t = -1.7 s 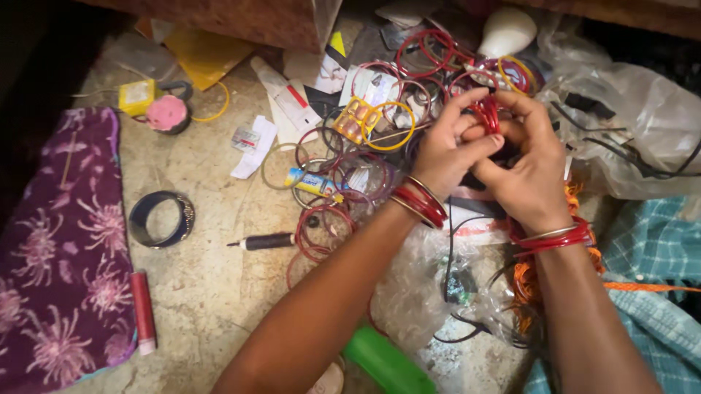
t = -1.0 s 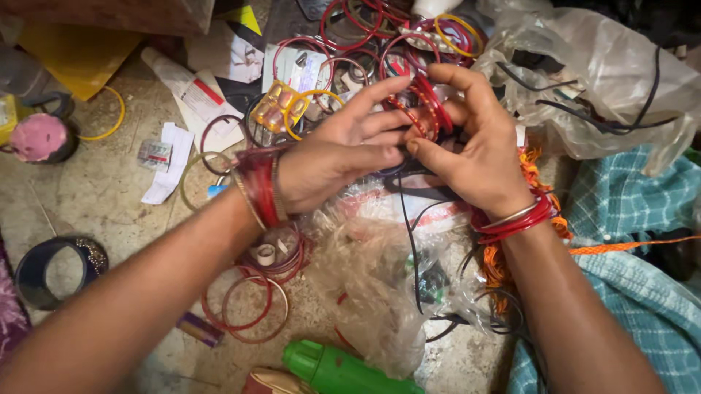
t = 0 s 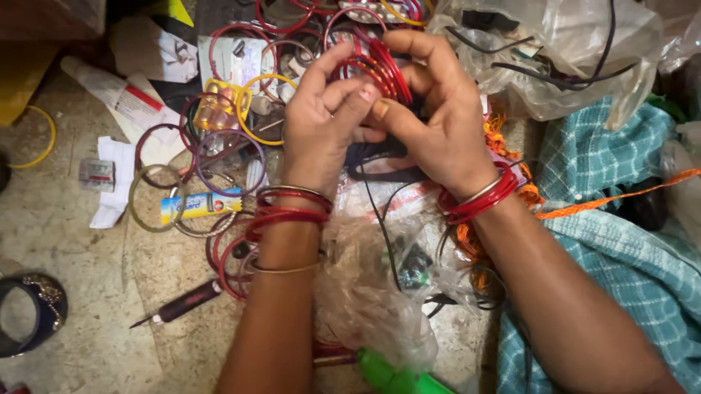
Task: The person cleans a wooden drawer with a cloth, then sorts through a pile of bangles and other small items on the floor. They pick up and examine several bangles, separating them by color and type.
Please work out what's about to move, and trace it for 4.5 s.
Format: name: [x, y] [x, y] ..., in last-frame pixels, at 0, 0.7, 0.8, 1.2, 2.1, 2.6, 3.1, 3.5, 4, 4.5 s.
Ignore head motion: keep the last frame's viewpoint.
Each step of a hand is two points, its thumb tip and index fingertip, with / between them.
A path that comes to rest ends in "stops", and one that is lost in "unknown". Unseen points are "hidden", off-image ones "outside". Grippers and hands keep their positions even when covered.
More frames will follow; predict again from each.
bunch of red bangles: [378, 74] [391, 91] [387, 88] [385, 88] [386, 66] [377, 78] [474, 56] [488, 54] [464, 48] [406, 73]
yellow bangle: [269, 109] [269, 109] [269, 109] [269, 109] [248, 96] [233, 86] [244, 125] [255, 162] stops
left hand: [370, 87]/[350, 44] [382, 101]/[363, 55] [382, 99]/[366, 52] [379, 100]/[357, 44] [332, 96]/[303, 68] [287, 91]/[272, 59] [316, 88]/[290, 72] [444, 169]/[435, 100] [396, 126]/[406, 100] [293, 49]/[302, 19]
right hand: [379, 106]/[395, 42] [385, 112]/[395, 86] [384, 121]/[389, 91] [391, 123]/[387, 92] [405, 96]/[406, 61] [400, 109]/[384, 98] [484, 62]/[482, 46] [503, 59]/[501, 46] [472, 68]/[465, 57] [431, 94]/[418, 76]

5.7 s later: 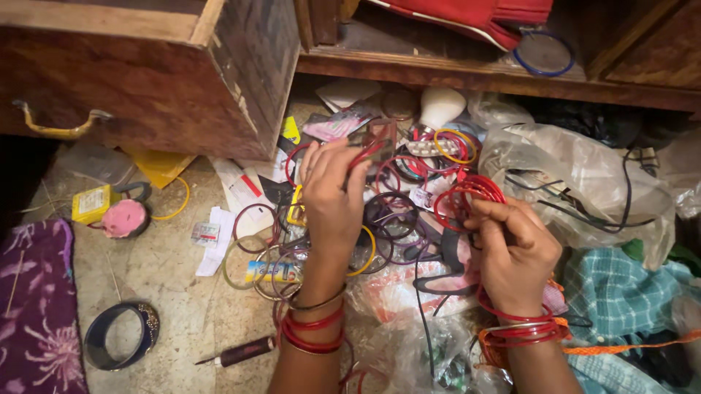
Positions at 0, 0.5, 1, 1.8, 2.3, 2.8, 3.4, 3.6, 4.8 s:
bunch of red bangles: [469, 201] [466, 202] [470, 200] [482, 191] [490, 190] [503, 190] [513, 192] [503, 192] [477, 190]
red bangle: [366, 155] [354, 218] [353, 227] [407, 234] [405, 228] [415, 251] [396, 239] [401, 243] [377, 225]
red bangle: [378, 140] [383, 181] [410, 189] [426, 192] [417, 186] [466, 210] [462, 209] [454, 223] hidden
olive green bangle: [375, 142] [385, 180] [411, 193] [450, 192] [483, 196] hidden hidden hidden hidden
olive green bangle: hidden [355, 221] [351, 224] hidden hidden [413, 253] [397, 241] [398, 246] [368, 233]
left hand: [364, 161]/[354, 148] [366, 165]/[362, 131] [331, 160]/[408, 130] [443, 191]/[438, 151] [419, 181]/[408, 145] [444, 197]/[468, 164] [403, 174]/[461, 158] [410, 179]/[460, 160] [387, 171]/[401, 158]
right hand: [488, 215]/[479, 203] [487, 216]/[477, 205] [487, 211]/[480, 202] [472, 214]/[468, 213] [487, 208]/[482, 206] [470, 220]/[479, 209] [498, 206]/[493, 211] [465, 218]/[470, 215] [478, 215]/[472, 211]

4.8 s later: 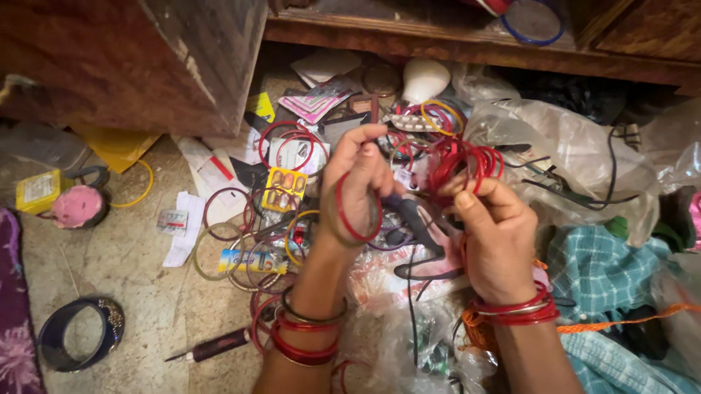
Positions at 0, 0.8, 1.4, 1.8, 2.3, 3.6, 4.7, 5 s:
bunch of red bangles: [464, 167] [442, 185] [445, 183] [456, 179] [490, 176] [340, 169] [380, 157] [349, 157]
red bangle: [359, 206] [402, 209] [407, 211] [414, 193] [454, 193] hidden hidden hidden
white card of red bindis: hidden hidden hidden hidden hidden [490, 199] [441, 194] [430, 190]
left hand: [369, 148]/[384, 133] [409, 162]/[410, 138] [415, 163]/[409, 127] [425, 170]/[413, 126] [344, 180]/[344, 115] [330, 141]/[319, 117] [434, 192]/[422, 179] [399, 167]/[390, 176]
right hand: [465, 194]/[459, 189] [414, 242]/[418, 235] [415, 240]/[421, 232] [426, 221]/[435, 204] [487, 192]/[523, 176] [560, 211]/[606, 171] [453, 202]/[456, 186] [456, 201]/[457, 189]

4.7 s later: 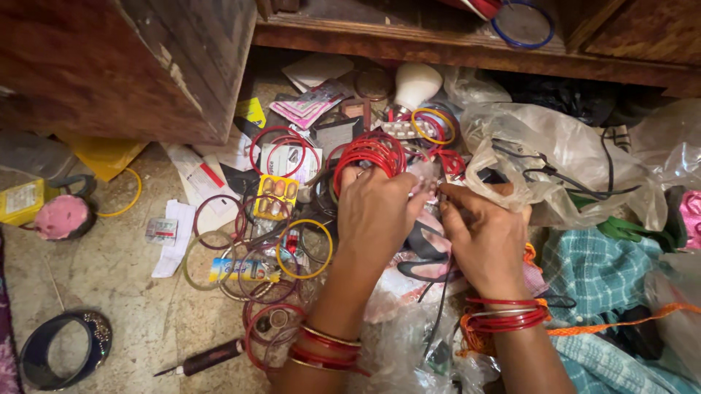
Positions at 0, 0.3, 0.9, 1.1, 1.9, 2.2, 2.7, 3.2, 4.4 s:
bunch of red bangles: [370, 162] [340, 162] [342, 159] [374, 173] [435, 198] [435, 201] [457, 180] stops
pair of thin dark red bangles: hidden hidden hidden hidden [348, 164] [348, 164] hidden hidden [364, 193]
white card of red bindis: [432, 197] [421, 193] [456, 191] [456, 196] hidden hidden hidden hidden hidden
left hand: [425, 195]/[413, 182] [390, 172]/[381, 180] [364, 153]/[344, 117] [336, 150]/[360, 107] [437, 198]/[466, 160] [451, 207]/[473, 179] [397, 164]/[401, 145] [366, 168]/[366, 130] [370, 149]/[370, 136]
right hand: [444, 205]/[447, 189] [447, 204]/[448, 192] [461, 197]/[463, 187] [470, 192]/[473, 183] [424, 242]/[419, 223] [429, 241]/[425, 231] [456, 200]/[451, 190] stops

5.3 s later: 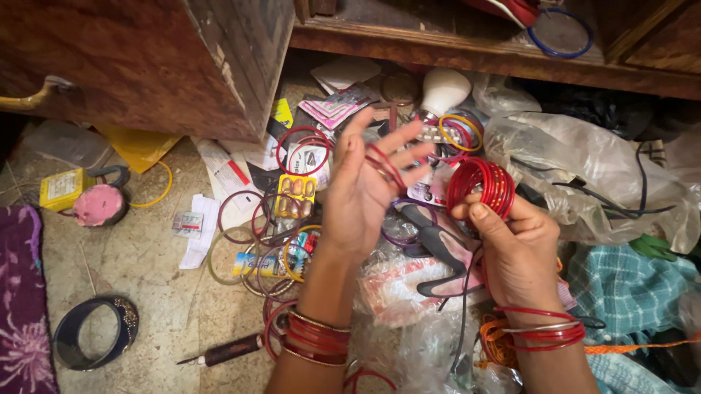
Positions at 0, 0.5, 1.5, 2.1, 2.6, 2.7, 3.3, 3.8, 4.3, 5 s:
bunch of red bangles: [481, 189] [484, 189] [490, 207] [494, 198] [486, 192] [483, 194] [431, 193] [440, 188] [449, 192] [460, 191]
pair of thin dark red bangles: [384, 169] [410, 179] [464, 197] [462, 187] hidden hidden hidden hidden hidden hidden
left hand: [352, 139]/[371, 109] [373, 145]/[415, 116] [441, 169]/[475, 151] [462, 196]/[453, 159] [464, 185]/[462, 155] [472, 194]/[470, 154] [427, 171]/[431, 138] [418, 163]/[434, 128] [452, 181]/[453, 136] [479, 197]/[473, 141]
right hand: [477, 208]/[472, 196] [477, 207]/[474, 196] [458, 217]/[462, 203] [480, 201]/[490, 191] [468, 204]/[483, 198] [463, 208]/[476, 204] [446, 223]/[475, 202] [485, 202]/[496, 201] [488, 203]/[498, 201] [454, 225]/[458, 208]

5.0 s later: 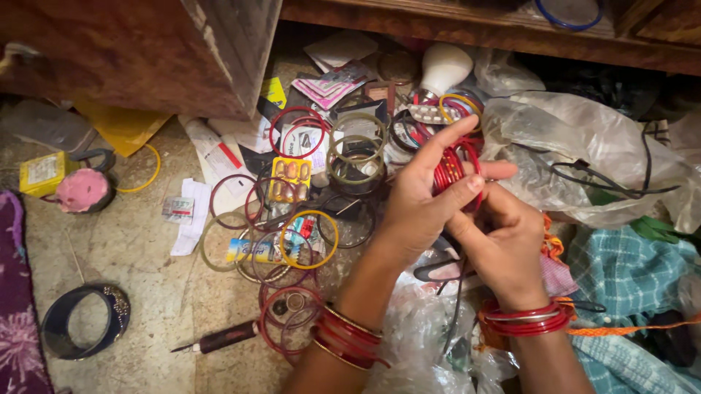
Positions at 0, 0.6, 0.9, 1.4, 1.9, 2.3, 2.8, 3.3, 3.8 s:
bunch of red bangles: [457, 172] [455, 177] [458, 175] [465, 179] [462, 184] [463, 187] [473, 184] [489, 172] [486, 175]
left hand: [477, 177]/[471, 118] [481, 186]/[483, 140] [484, 187]/[485, 139] [489, 192]/[489, 144] [485, 193]/[496, 151] [480, 192]/[496, 153] [444, 164]/[463, 132] [365, 140]/[354, 111] [383, 176]/[371, 136]
right hand: [450, 208]/[455, 190] [450, 213]/[455, 207] [450, 208]/[458, 198] [457, 207]/[460, 190] [450, 219]/[450, 202] [450, 228]/[448, 215] [466, 202]/[462, 190] [509, 179]/[500, 171] [505, 180]/[499, 162]

